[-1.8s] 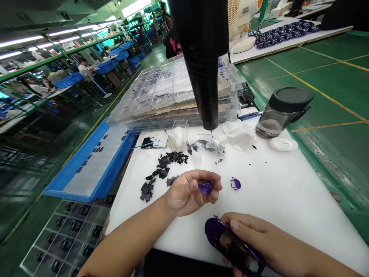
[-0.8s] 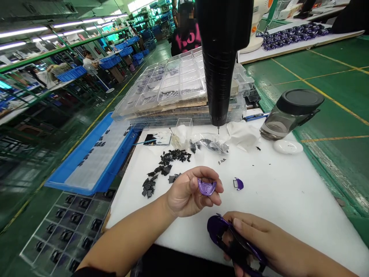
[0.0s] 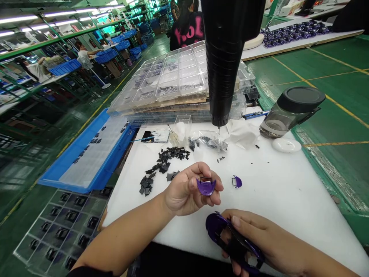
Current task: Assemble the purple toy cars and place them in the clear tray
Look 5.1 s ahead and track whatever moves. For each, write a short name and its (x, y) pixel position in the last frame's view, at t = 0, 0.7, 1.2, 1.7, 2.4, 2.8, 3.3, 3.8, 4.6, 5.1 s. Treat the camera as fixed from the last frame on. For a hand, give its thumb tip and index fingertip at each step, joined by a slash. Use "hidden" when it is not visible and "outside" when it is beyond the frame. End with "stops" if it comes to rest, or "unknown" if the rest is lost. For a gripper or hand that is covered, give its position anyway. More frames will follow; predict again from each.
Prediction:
purple toy car body shell: (234, 242) (233, 242) (232, 241) (231, 240) (228, 238) (228, 238) (228, 237) (228, 238) (238, 236) (246, 242)
small purple toy car door: (206, 186) (203, 177) (200, 172) (198, 169) (197, 162) (197, 163) (195, 163) (195, 163) (222, 182) (222, 182)
left hand: (197, 179)/(208, 177) (198, 168)/(199, 173) (195, 163)/(198, 170) (193, 161)/(197, 168) (191, 155)/(195, 162) (190, 155)/(193, 162) (190, 156)/(192, 163) (191, 156)/(192, 163) (219, 188)/(220, 177) (227, 213)/(222, 195)
right hand: (229, 215)/(222, 236) (228, 214)/(223, 236) (226, 214)/(221, 236) (225, 214)/(219, 234) (224, 214)/(216, 233) (224, 213)/(217, 232) (225, 214)/(215, 227) (225, 215)/(217, 232) (237, 210)/(226, 225) (246, 217)/(231, 227)

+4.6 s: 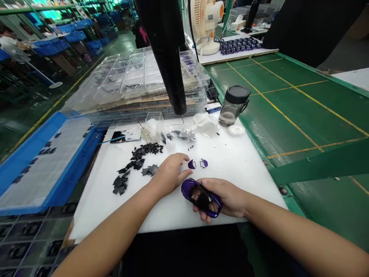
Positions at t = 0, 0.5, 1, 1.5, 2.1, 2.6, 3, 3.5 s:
purple toy car body shell: (202, 198) (206, 199) (205, 207) (196, 201) (175, 202) (189, 191) (192, 195) (197, 199)
left hand: (190, 170)/(189, 160) (189, 179)/(187, 170) (192, 188)/(195, 188) (181, 203)/(184, 189) (161, 194)/(168, 186) (175, 191)/(178, 183) (177, 194)/(181, 186) (182, 196)/(186, 185)
right hand: (199, 179)/(194, 194) (204, 181)/(196, 193) (202, 187)/(194, 199) (203, 185)/(193, 186) (188, 199)/(177, 198) (198, 195)/(190, 190) (202, 199)/(197, 197) (207, 204)/(193, 194)

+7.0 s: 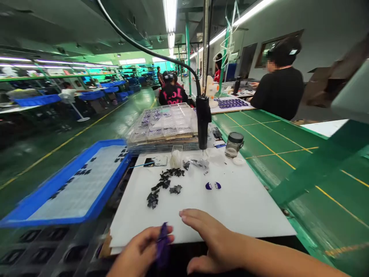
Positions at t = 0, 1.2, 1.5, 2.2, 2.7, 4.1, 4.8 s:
purple toy car body shell: (163, 246) (211, 198) (217, 204) (216, 203) (213, 203) (207, 201) (206, 202)
flat black plastic roof insert: (178, 189) (178, 189) (178, 189) (180, 192) (185, 201) (207, 201) (207, 204)
left hand: (169, 240)/(167, 233) (186, 206)/(187, 204) (183, 205)/(184, 203) (182, 193)/(184, 191) (185, 203)/(188, 200) (207, 209)/(210, 211) (208, 212)/(210, 217)
right hand: outside/(187, 223) (213, 187)/(203, 195) (215, 198)/(205, 197) (212, 191)/(208, 198) (213, 188)/(204, 196) (209, 192)/(202, 194) (208, 193)/(201, 194)

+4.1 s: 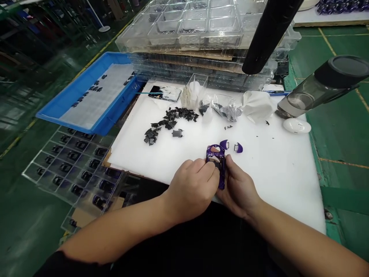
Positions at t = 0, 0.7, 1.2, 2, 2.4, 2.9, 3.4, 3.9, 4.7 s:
purple toy car body shell: (216, 163) (214, 163) (214, 164) (210, 184) (203, 180) (205, 184) (204, 184) (205, 185) (201, 192)
flat black plastic roof insert: (215, 163) (214, 166) (213, 165) (213, 184) (205, 180) (209, 184) (208, 184) (209, 184) (206, 191)
left hand: (212, 174)/(215, 175) (210, 177)/(212, 181) (210, 178)/(213, 181) (204, 188)/(206, 159) (198, 187)/(200, 160) (203, 201)/(206, 168) (201, 201)/(204, 167) (204, 201)/(205, 167) (199, 212)/(207, 176)
right hand: (225, 152)/(212, 152) (222, 153)/(210, 151) (221, 154)/(210, 152) (218, 161)/(200, 174) (204, 180)/(198, 183) (202, 179)/(201, 187) (205, 181)/(202, 182) (206, 181)/(205, 185) (203, 198)/(199, 200)

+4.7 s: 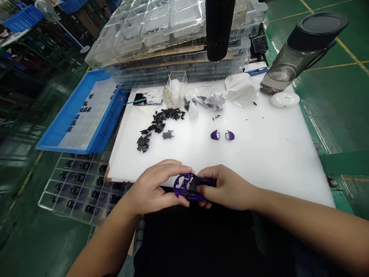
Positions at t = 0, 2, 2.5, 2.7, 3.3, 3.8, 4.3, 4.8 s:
purple toy car body shell: (193, 187) hidden hidden hidden (212, 152) (213, 153) stops
flat black plastic roof insert: (195, 185) hidden hidden hidden (211, 152) stops

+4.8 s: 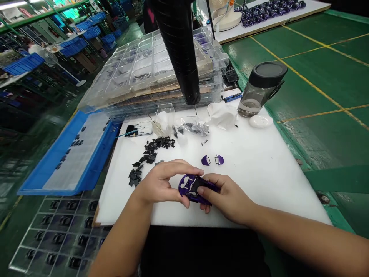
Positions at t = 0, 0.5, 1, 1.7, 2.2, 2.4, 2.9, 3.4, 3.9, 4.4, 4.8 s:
purple toy car body shell: (197, 189) (194, 189) (194, 187) (192, 186) (192, 187) (192, 187) (191, 183) (195, 178) (194, 177) (193, 175) (198, 170)
flat black plastic roof insert: (198, 186) (196, 187) (195, 188) (194, 186) (194, 187) (194, 187) (193, 184) (197, 181) (196, 178) (195, 177) (196, 172)
left hand: (193, 210)/(200, 171) (187, 210)/(195, 169) (188, 209)/(191, 164) (185, 207)/(188, 165) (184, 210)/(188, 165) (185, 211)/(188, 166) (182, 197)/(186, 159) (181, 185)/(187, 161) (186, 189)/(186, 159) (187, 190)/(184, 157) (185, 171)/(186, 154)
right hand: (195, 188)/(199, 195) (198, 190)/(196, 198) (198, 189)/(199, 196) (204, 187)/(204, 193) (204, 188)/(203, 193) (205, 189)/(204, 194) (212, 186)/(202, 192) (220, 175)/(208, 190) (218, 170)/(203, 186) (214, 166)/(198, 182) (219, 173)/(202, 156)

